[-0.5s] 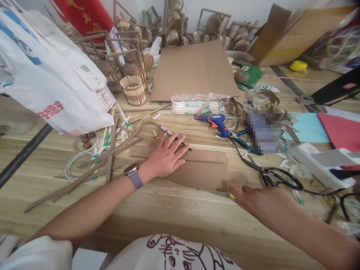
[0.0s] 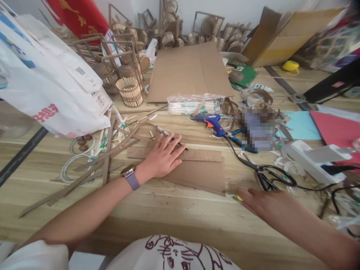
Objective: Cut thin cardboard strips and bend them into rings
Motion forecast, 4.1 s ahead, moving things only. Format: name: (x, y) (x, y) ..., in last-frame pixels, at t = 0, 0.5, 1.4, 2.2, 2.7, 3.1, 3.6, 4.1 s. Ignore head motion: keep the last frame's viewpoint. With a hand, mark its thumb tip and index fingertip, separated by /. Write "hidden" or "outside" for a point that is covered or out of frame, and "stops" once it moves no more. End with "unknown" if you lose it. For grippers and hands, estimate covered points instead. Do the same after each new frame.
yellow craft knife: (236, 197) (245, 200) (187, 181) (186, 180) (191, 182) (204, 186) (220, 192) (239, 198)

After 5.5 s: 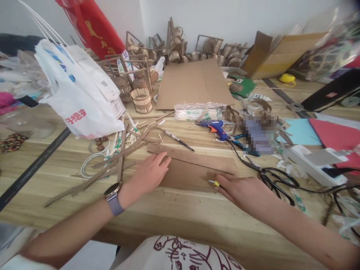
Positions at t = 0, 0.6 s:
yellow craft knife: (216, 184) (185, 184)
left hand: (166, 166)/(170, 160) (189, 165)/(191, 152)
right hand: (218, 184)/(222, 187) (191, 184)/(193, 183)

